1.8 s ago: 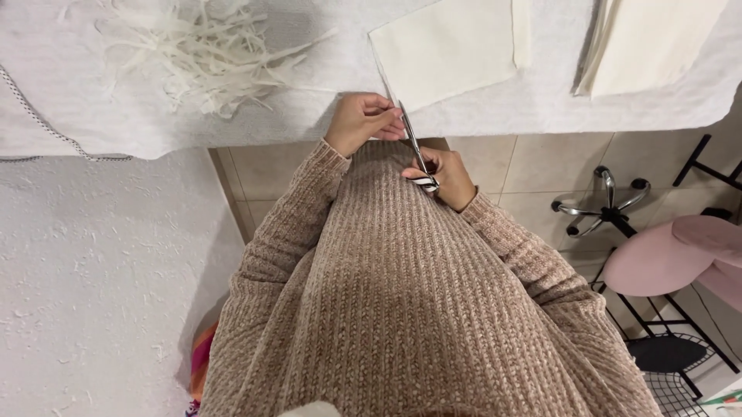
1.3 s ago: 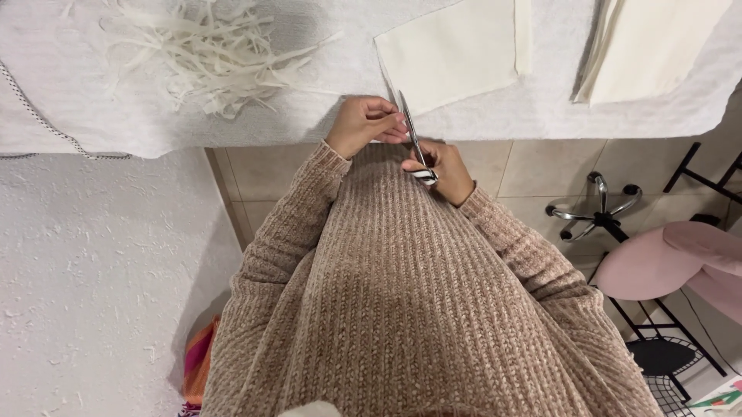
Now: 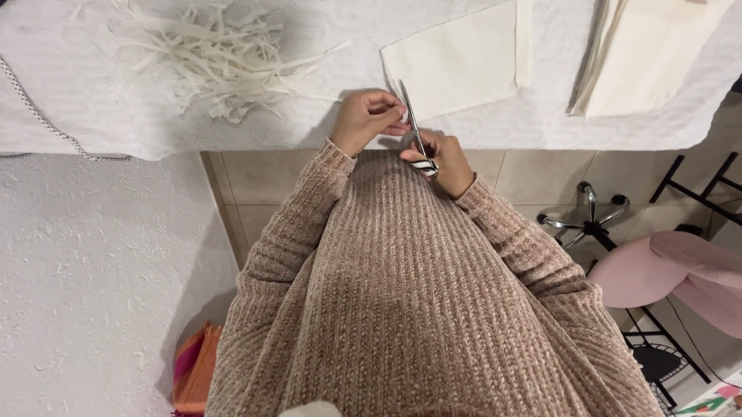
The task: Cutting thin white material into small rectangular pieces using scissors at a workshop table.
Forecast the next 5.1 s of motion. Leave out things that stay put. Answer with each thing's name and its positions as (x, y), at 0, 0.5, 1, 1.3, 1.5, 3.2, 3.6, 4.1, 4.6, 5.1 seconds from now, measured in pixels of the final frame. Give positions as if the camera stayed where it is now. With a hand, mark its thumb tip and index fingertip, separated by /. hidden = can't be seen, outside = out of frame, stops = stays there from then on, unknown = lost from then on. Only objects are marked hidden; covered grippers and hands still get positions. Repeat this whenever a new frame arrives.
metal scissors: (415, 131) (411, 132) (406, 126) (405, 126) (402, 116) hidden outside stops
white rectangular fabric piece: (457, 61) (455, 63) (453, 65) (453, 69) (458, 71) (481, 49) outside outside outside outside
left hand: (399, 107)/(400, 106) (392, 95)/(391, 94) (389, 97)/(388, 97) (388, 99)/(388, 98) (392, 105)/(391, 101) (430, 50)/(416, 8) outside outside outside outside
right hand: (397, 151)/(415, 157) (393, 151)/(411, 158) (390, 147)/(409, 155) (389, 143)/(408, 153) (388, 139)/(405, 148) outside outside outside outside outside

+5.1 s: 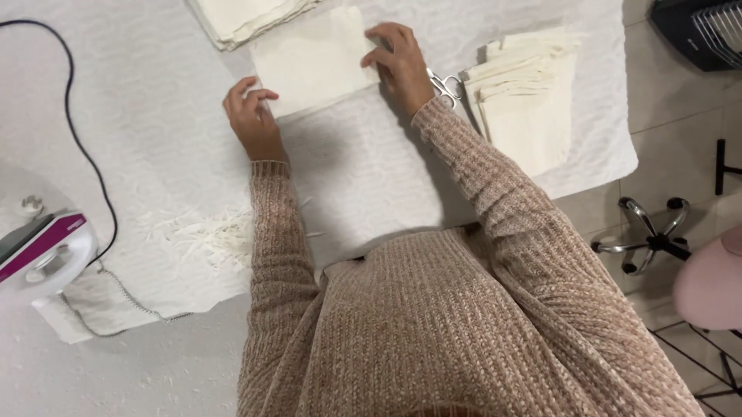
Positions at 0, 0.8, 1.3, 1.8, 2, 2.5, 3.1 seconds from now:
white rectangular fabric piece: (313, 60) (307, 92) (307, 92) (307, 92) hidden hidden hidden
white rectangular fabric piece: hidden (508, 137) (472, 185) (433, 246) (418, 240) (408, 198) (417, 213)
left hand: (258, 100)/(275, 96) (429, 137)/(431, 110) (474, 207)/(461, 159) (413, 252)/(430, 239) (392, 251)/(409, 222) (354, 233)/(374, 214) (425, 232)/(415, 201)
right hand: (373, 58)/(364, 65) (486, 97)/(495, 94) (490, 176)/(501, 169) (485, 188)/(430, 190) (454, 215)/(425, 181) (455, 197)/(454, 200) (424, 238)/(426, 198)

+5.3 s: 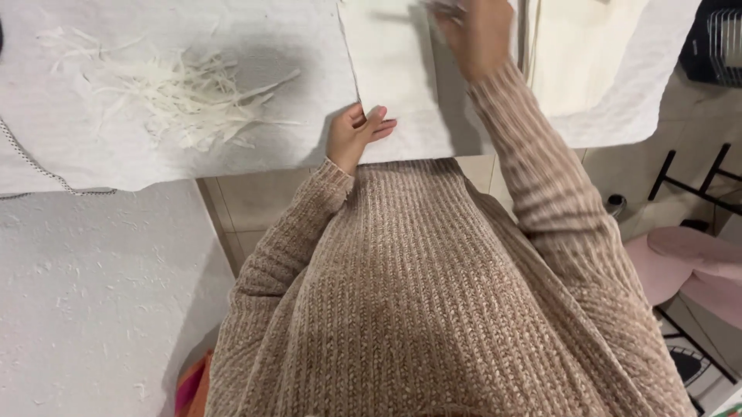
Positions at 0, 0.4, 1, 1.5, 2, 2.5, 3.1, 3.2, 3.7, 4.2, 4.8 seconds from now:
metal scissors: (441, 10) (446, 44) (454, 90) (397, 152) (391, 147) (387, 143) (382, 137) (380, 137) (378, 131) (373, 124) (368, 118)
white rectangular fabric piece: (390, 52) (375, 58) (398, 42) (402, 49) (407, 51) (407, 51) stops
left hand: (382, 114)/(371, 127) (361, 113)/(346, 99) (360, 102)/(357, 93) (366, 111)/(364, 111) (366, 114)/(366, 114) (369, 118)/(370, 116) (357, 99)/(357, 101) (361, 98)/(360, 99) (359, 102)/(360, 100) (352, 92)/(356, 92) (352, 89)/(353, 89)
right hand: (432, 1)/outside outside (457, 84)/(445, 92) (393, 177)/(399, 165) (381, 167)/(395, 167) (378, 163)/(395, 165) (370, 155)/(388, 158) (369, 156)/(386, 158) (363, 150)/(383, 154) (363, 144)/(382, 147) (353, 142)/(374, 145)

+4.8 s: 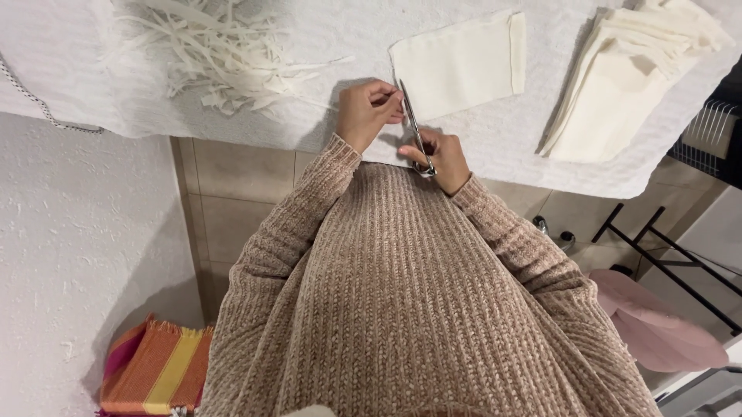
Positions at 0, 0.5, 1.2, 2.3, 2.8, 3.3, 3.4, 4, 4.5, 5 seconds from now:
metal scissors: (415, 130) (414, 124) (414, 116) (414, 96) (543, 36) (534, 17) (557, 21) (474, 164) (474, 139) (429, 160)
white rectangular fabric piece: (459, 66) (461, 67) (461, 68) (469, 71) (455, 71) (454, 67) (461, 62) (460, 67) (446, 66) (414, 53)
left hand: (399, 95)/(398, 95) (398, 93)/(396, 92) (399, 87)/(399, 83) (399, 93)/(401, 91) (336, 63)/(330, 37) (410, 55)/(401, 47) (411, 53)/(406, 44) (393, 42)/(402, 24) (403, 66)/(392, 38) (396, 109)/(395, 109)
right hand: (391, 148)/(409, 156) (394, 140)/(413, 150) (400, 138)/(403, 134) (386, 119)/(407, 126) (517, 49)/(543, 33) (514, 23)/(532, 15) (536, 17)/(549, 9) (464, 145)/(468, 160) (461, 143)/(463, 126) (421, 183)/(428, 177)

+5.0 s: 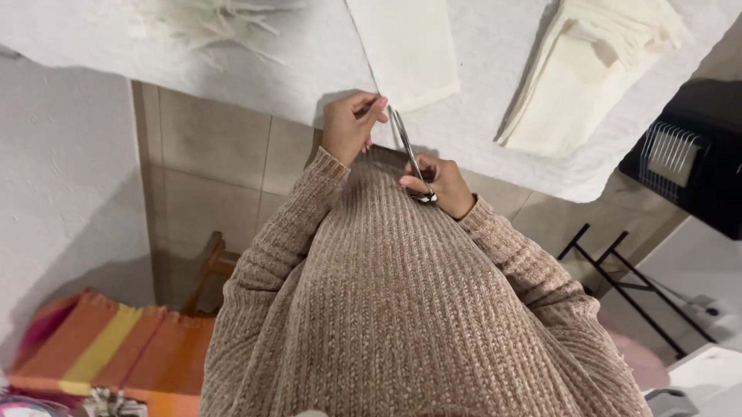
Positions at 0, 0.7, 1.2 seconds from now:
metal scissors: (410, 155) (405, 143) (407, 140)
right hand: (400, 178)/(408, 173) (390, 158)/(402, 158) (392, 155)/(408, 158)

